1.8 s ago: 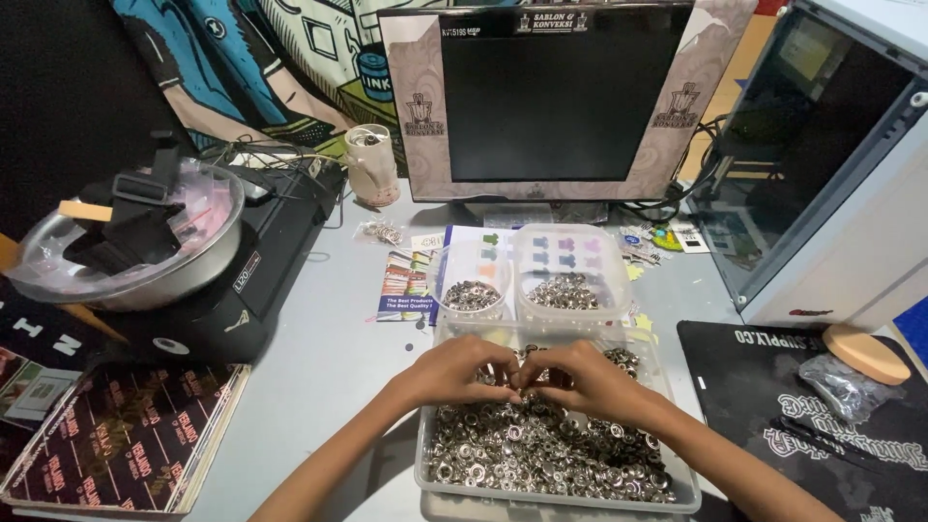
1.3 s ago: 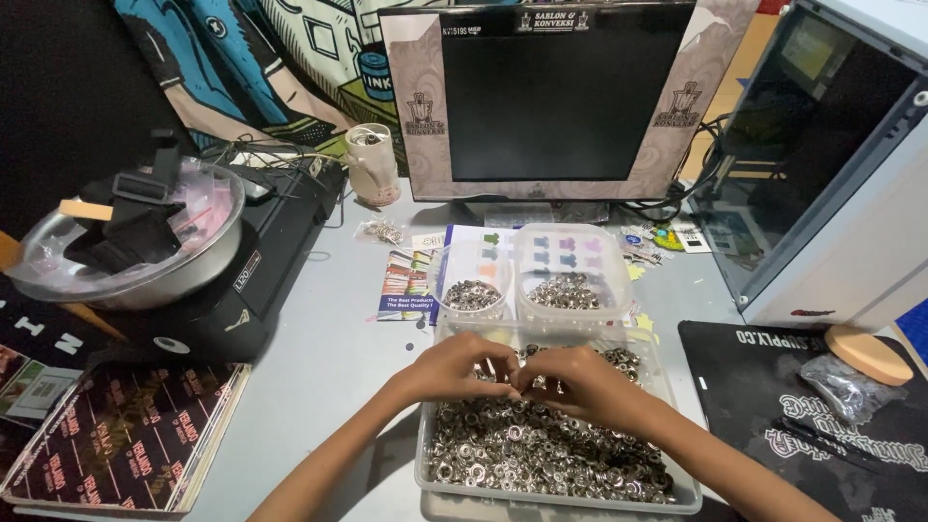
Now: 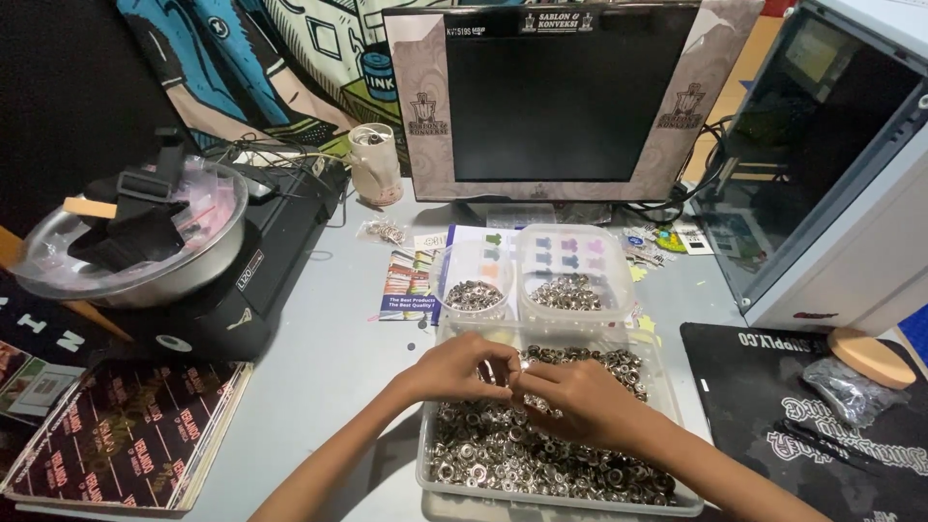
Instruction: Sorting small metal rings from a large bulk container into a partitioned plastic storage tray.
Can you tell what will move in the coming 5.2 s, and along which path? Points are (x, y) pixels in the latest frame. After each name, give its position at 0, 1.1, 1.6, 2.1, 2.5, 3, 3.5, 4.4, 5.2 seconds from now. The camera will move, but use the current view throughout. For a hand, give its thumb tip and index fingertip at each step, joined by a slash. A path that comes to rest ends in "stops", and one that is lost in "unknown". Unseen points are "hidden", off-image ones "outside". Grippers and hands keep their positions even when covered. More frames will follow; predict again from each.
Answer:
small silver metal ring: (513, 383) (507, 346) hidden hidden hidden hidden hidden hidden hidden
small silver metal ring: hidden hidden hidden (527, 375) (529, 373) (522, 359) (482, 305) hidden hidden
left hand: (512, 397)/(515, 387) (508, 346)/(509, 342) (472, 293)/(472, 275) (521, 375)/(527, 358) (520, 378)/(522, 364) (519, 368)/(516, 349) (483, 309)/(484, 298) (515, 346)/(520, 328) (519, 367)/(522, 358)
right hand: (524, 406)/(513, 395) (538, 369)/(529, 364) (537, 424)/(565, 422) (534, 380)/(532, 378) (539, 375)/(534, 365) (548, 372)/(535, 362) (556, 391)/(533, 377) (537, 362)/(530, 355) (533, 365)/(527, 354)

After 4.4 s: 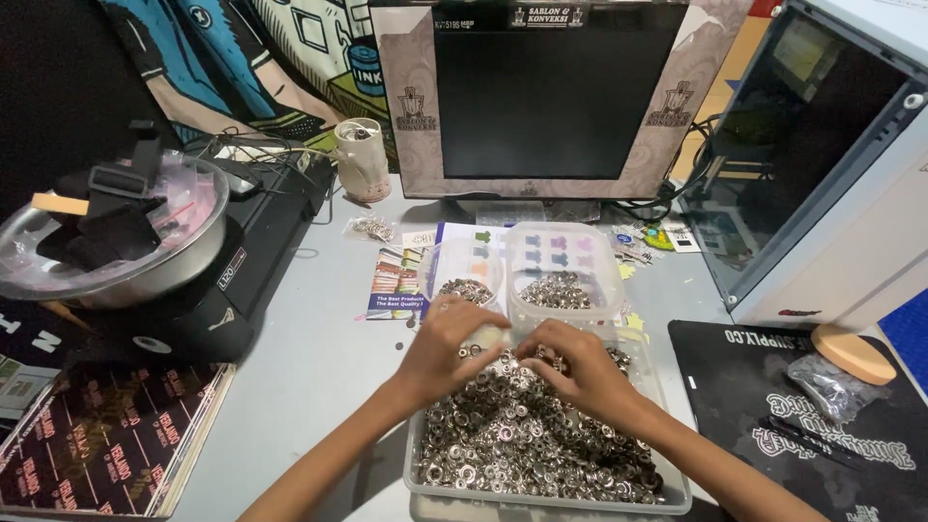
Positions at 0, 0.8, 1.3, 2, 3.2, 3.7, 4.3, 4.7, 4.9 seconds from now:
small silver metal ring: hidden hidden hidden hidden (524, 372) (517, 370) (551, 321) hidden hidden
left hand: (505, 346)/(510, 328) (509, 367)/(512, 358) (506, 372)/(510, 358) (484, 402)/(496, 380) (501, 392)/(502, 374) (505, 374)/(506, 370) (503, 396)/(504, 387) stops
right hand: (528, 362)/(520, 355) (524, 365)/(517, 354) (527, 367)/(521, 356) (549, 339)/(548, 291) (538, 377)/(531, 376) (529, 372)/(521, 366) (557, 332)/(543, 318) (577, 354)/(567, 345) (570, 410)/(596, 397)

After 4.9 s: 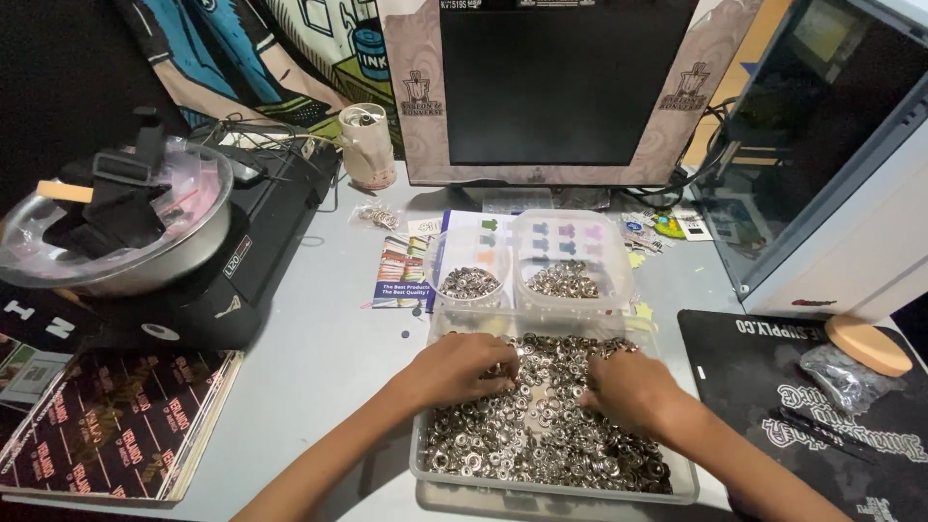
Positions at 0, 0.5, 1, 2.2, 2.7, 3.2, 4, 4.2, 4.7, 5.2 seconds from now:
left hand: (506, 387)/(506, 380) (508, 386)/(507, 379) (498, 368)/(510, 358) (504, 350)/(507, 346) (487, 315)/(473, 267) (503, 325)/(507, 297) (518, 356)/(524, 341) stops
right hand: (576, 400)/(603, 387) (526, 436)/(522, 424) (531, 359)/(524, 350) (525, 380)/(519, 378) (517, 408)/(514, 410) (514, 483)/(493, 452) (528, 365)/(517, 354) (529, 361)/(523, 350) (527, 356)/(523, 340) (527, 360)/(524, 343)

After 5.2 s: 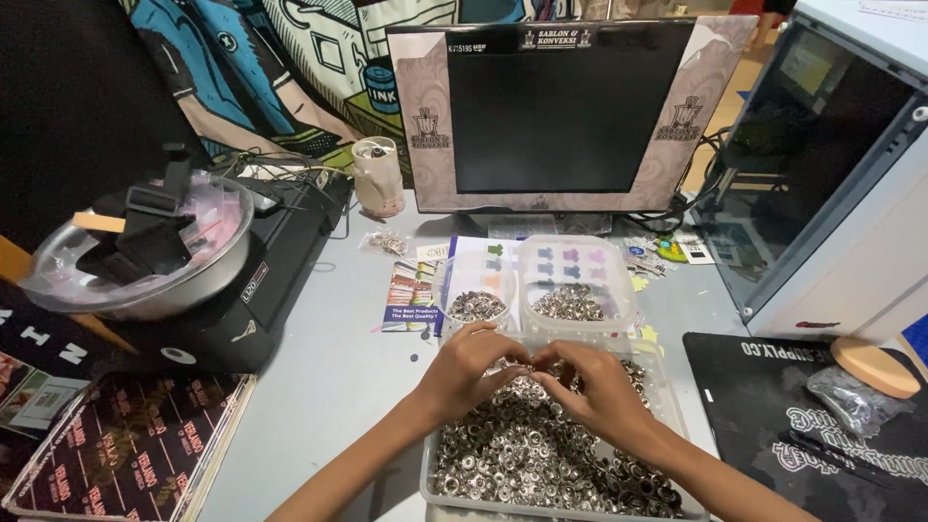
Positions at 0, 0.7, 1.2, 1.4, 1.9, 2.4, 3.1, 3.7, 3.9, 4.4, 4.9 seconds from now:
small silver metal ring: (529, 368) (488, 328) hidden hidden hidden hidden hidden hidden hidden hidden hidden
small silver metal ring: hidden hidden hidden (537, 398) (529, 378) (530, 380) (529, 385) (531, 381) (529, 382) (529, 385) (489, 320)
left hand: (527, 373)/(528, 359) (489, 329)/(487, 319) (493, 327)/(500, 299) (521, 361)/(528, 337) (522, 384)/(531, 359) (521, 385)/(529, 373) (526, 390)/(527, 380) (529, 389)/(528, 376) (526, 391)/(531, 367) (525, 390)/(530, 379) (488, 326)/(489, 314)
right hand: (535, 380)/(532, 363) (540, 391)/(542, 391) (545, 414)/(555, 411) (533, 404)/(538, 403) (536, 387)/(526, 370) (538, 384)/(531, 373) (530, 396)/(522, 380) (537, 387)/(529, 375) (534, 387)/(524, 367) (532, 392)/(530, 373) (519, 458)/(514, 440)

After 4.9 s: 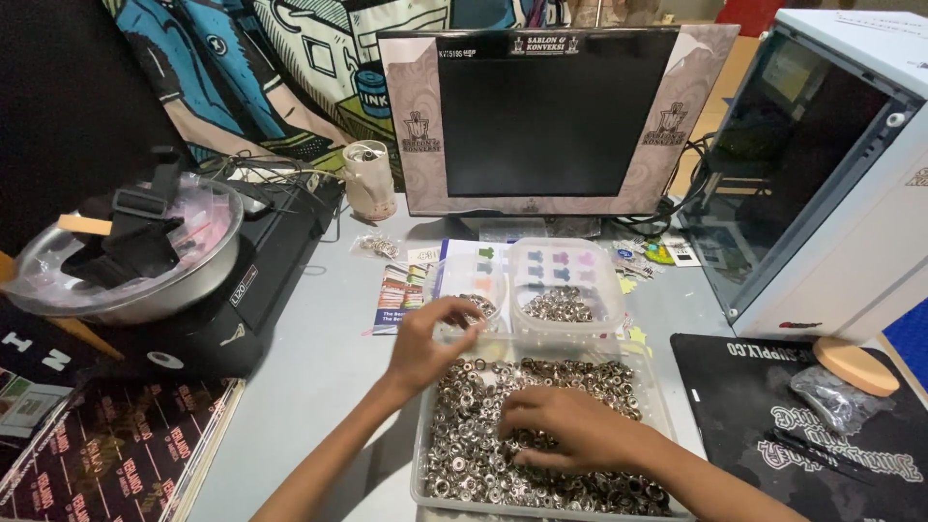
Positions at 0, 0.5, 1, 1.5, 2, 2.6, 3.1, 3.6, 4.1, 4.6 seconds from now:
left hand: (480, 328)/(481, 315) (475, 314)/(474, 298) (514, 407)/(518, 392) (506, 412)/(511, 394) (496, 413)/(508, 396) (509, 385)/(512, 379) (511, 383)/(508, 383) (510, 386)/(507, 386) (509, 384)/(507, 385) (513, 383)/(511, 377)
right hand: (510, 458)/(505, 440) (521, 494)/(480, 498) (592, 450)/(587, 467) (559, 389)/(546, 384) (521, 430)/(525, 420) (534, 375)/(526, 371) stops

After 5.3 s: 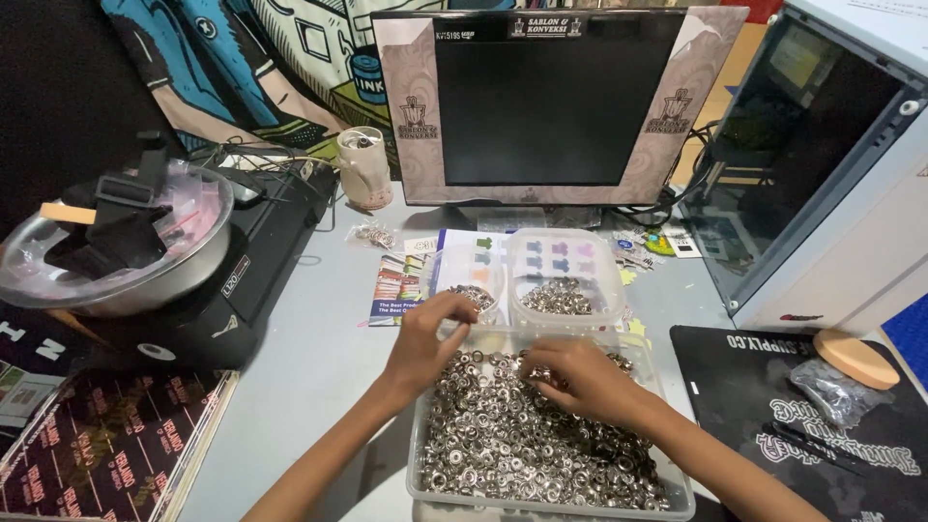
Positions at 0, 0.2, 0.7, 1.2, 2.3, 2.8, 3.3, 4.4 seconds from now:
small silver metal ring: hidden hidden hidden (518, 373) (525, 386) (521, 377) (553, 308) hidden
left hand: (470, 325)/(475, 321) (455, 304)/(465, 291) (510, 363)/(514, 356) (509, 393)/(510, 376) (492, 404)/(501, 393) (472, 398)/(496, 393) (490, 409)/(492, 401) (495, 405)/(499, 397)
right hand: (536, 382)/(522, 377) (535, 390)/(513, 384) (533, 410)/(524, 400) (527, 375)/(513, 370) (533, 386)/(522, 391) (521, 387)/(515, 374) (554, 333)/(546, 296) (580, 425)/(577, 430)

